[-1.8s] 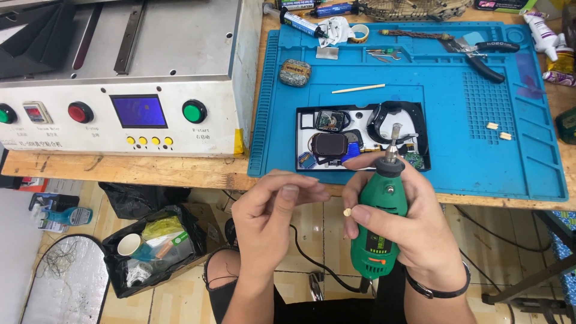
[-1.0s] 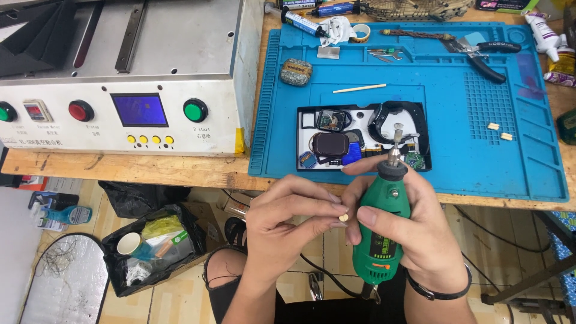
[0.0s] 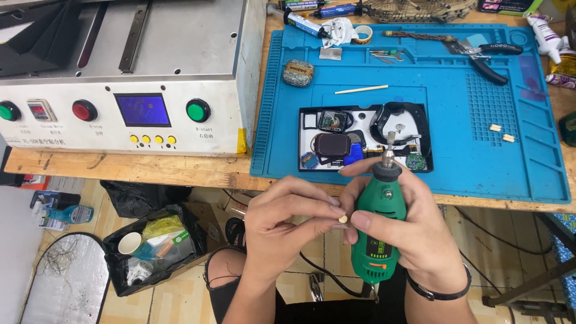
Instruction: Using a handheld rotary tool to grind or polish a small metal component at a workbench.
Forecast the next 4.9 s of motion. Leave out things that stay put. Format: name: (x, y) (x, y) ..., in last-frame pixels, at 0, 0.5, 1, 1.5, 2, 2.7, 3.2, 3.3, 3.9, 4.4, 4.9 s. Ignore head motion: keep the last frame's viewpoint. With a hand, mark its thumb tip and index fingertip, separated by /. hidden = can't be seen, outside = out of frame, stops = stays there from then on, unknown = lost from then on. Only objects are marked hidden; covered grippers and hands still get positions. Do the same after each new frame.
green rotary tool: (379, 219) (378, 217) (396, 191) (441, 191) (427, 189) (388, 219) (320, 268) (315, 271) (329, 273) stops
small cream cylindrical piece: (343, 219) (345, 215) hidden hidden hidden (315, 205) (286, 215) (285, 217) (291, 235) stops
left hand: (340, 220)/(338, 212) (336, 217)/(341, 210) (355, 234)/(364, 228) (399, 236)/(402, 233) (389, 223)/(389, 220) (311, 202)/(315, 202) (280, 217)/(285, 204) (280, 219)/(284, 208) (286, 231)/(291, 224) (289, 232)/(289, 225) (294, 234)/(291, 226)
right hand: (353, 215)/(346, 173) (349, 211)/(345, 174) (399, 153)/(391, 137) (459, 156)/(460, 142) (437, 156)/(446, 144) (360, 203)/(352, 171) (294, 261)/(292, 195) (288, 265)/(287, 194) (303, 280)/(298, 198) (307, 283)/(301, 199) (307, 284)/(303, 198)

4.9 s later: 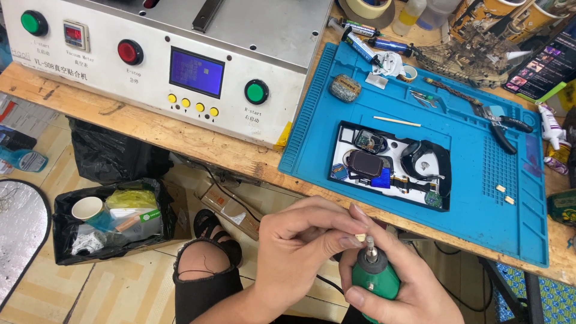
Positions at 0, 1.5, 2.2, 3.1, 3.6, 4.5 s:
left hand: (358, 234)/(359, 226) (357, 234)/(360, 228) (359, 238)/(359, 230) (361, 245)/(356, 233) stops

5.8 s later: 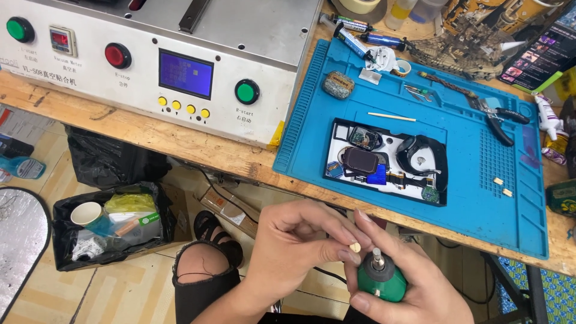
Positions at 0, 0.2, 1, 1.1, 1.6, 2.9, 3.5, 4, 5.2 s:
green rotary tool: (382, 279) (380, 280) (377, 280) (377, 279) (377, 281) (377, 279) (376, 278) (377, 278) (411, 266)
small cream cylindrical piece: (355, 247) (355, 246) (357, 250) (357, 250) (356, 252) (357, 249) (355, 247) (355, 248) (382, 269)
left hand: (356, 251)/(350, 240) (353, 248)/(345, 225) (356, 254)/(346, 233) (355, 255)/(346, 232) (356, 257)/(345, 234) (359, 256)/(345, 233) (357, 256)/(342, 226) (358, 256)/(342, 228) (382, 273)/(374, 228)
right hand: (352, 295)/(353, 209) (351, 295)/(352, 209) (345, 297)/(347, 206) (345, 294)/(347, 207) (344, 298)/(347, 209) (344, 298)/(350, 208) (343, 297)/(350, 207) (345, 296)/(351, 206) (395, 264)/(393, 197)

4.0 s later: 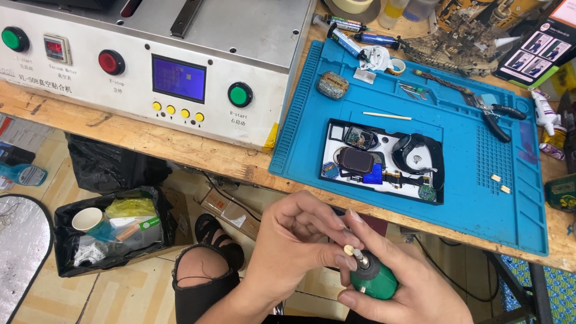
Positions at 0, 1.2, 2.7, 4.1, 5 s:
green rotary tool: (373, 278) (404, 266) (387, 273) (376, 274) (378, 272)
small cream cylindrical piece: (348, 249) (374, 270) (356, 250) stops
left hand: (351, 257)/(335, 229) (374, 273)/(366, 229) (356, 254)/(358, 241) (355, 254)/(354, 239) (358, 255)/(353, 241)
right hand: (340, 297)/(345, 207) (387, 264)/(386, 196) (354, 301)/(350, 209) (345, 302)/(347, 212) (346, 298)/(351, 209)

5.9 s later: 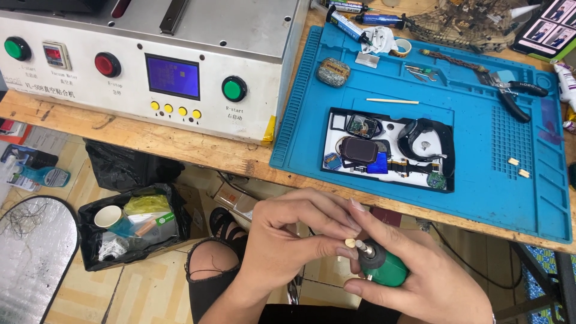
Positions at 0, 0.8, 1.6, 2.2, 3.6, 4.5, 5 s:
green rotary tool: (381, 265) (381, 267) (387, 270) (382, 269) (409, 247) (399, 271) (382, 269)
small cream cylindrical piece: (350, 242) (349, 244) (351, 244) (348, 245) (378, 242) (352, 242) (350, 242)
left hand: (352, 247)/(348, 234) (349, 251)/(348, 234) (352, 250)/(349, 235) (353, 252)/(344, 237) (377, 252)/(375, 234) (353, 243)/(351, 231) (349, 243)/(348, 231)
right hand: (350, 291)/(351, 203) (350, 293)/(351, 204) (356, 296)/(355, 207) (349, 296)/(347, 206) (381, 237)/(382, 183) (364, 291)/(364, 199) (350, 292)/(344, 207)

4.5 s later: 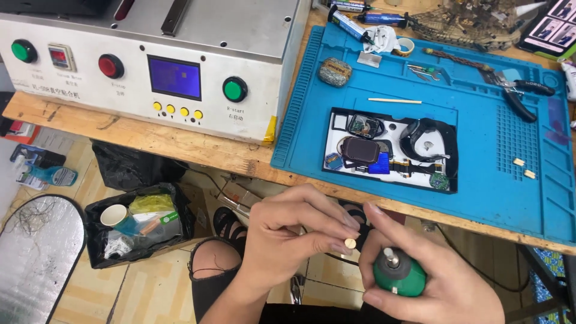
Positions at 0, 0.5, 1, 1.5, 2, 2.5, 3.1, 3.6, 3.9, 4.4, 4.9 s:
green rotary tool: (398, 273) (382, 270) (375, 265) stops
right hand: (363, 292)/(364, 199) (350, 293)/(344, 208) (345, 292)/(344, 206) (343, 290)/(344, 202) (345, 287)/(346, 199) (343, 288)/(344, 201) (343, 287)/(345, 199) (344, 287)/(346, 200) (343, 288)/(344, 200) (344, 287)/(344, 200) (344, 291)/(344, 203)

